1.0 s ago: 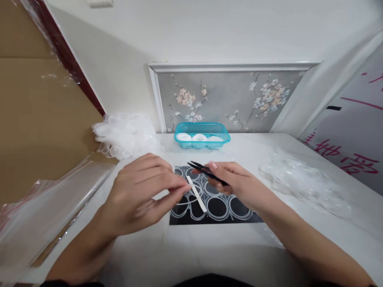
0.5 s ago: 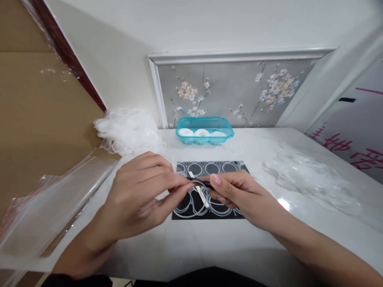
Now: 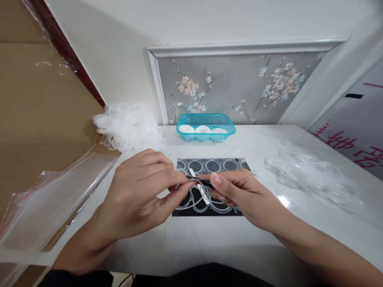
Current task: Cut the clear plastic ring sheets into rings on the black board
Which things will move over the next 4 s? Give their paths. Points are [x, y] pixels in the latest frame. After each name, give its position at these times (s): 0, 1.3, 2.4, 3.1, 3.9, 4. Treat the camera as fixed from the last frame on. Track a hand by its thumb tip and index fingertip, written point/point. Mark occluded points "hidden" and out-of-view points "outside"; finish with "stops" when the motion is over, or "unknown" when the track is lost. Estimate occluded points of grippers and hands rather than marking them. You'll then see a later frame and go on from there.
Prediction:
black thread snips: [205, 182] [204, 182] [208, 187] [207, 186] [216, 168] [220, 167]
clear plastic ring: [195, 193] [198, 193] [198, 196] [199, 197] [200, 202] [200, 202]
left hand: [190, 179]/[186, 187] [192, 177]/[185, 188] [190, 186]/[188, 196] [190, 185]/[186, 196] [192, 195]/[191, 202] [192, 197]/[192, 201]
right hand: [213, 177]/[215, 204] [212, 177]/[230, 201] [216, 180]/[224, 213] [216, 181]/[218, 212] [222, 165]/[213, 188] [224, 161]/[208, 178]

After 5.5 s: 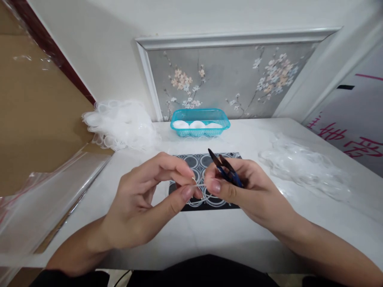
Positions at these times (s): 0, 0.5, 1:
black thread snips: [225, 169] [225, 167] [210, 169]
left hand: [194, 191]/[194, 180] [190, 186]/[196, 186] [187, 184]/[193, 191]
right hand: [205, 188]/[210, 191] [207, 186]/[211, 190] [209, 171]/[195, 183]

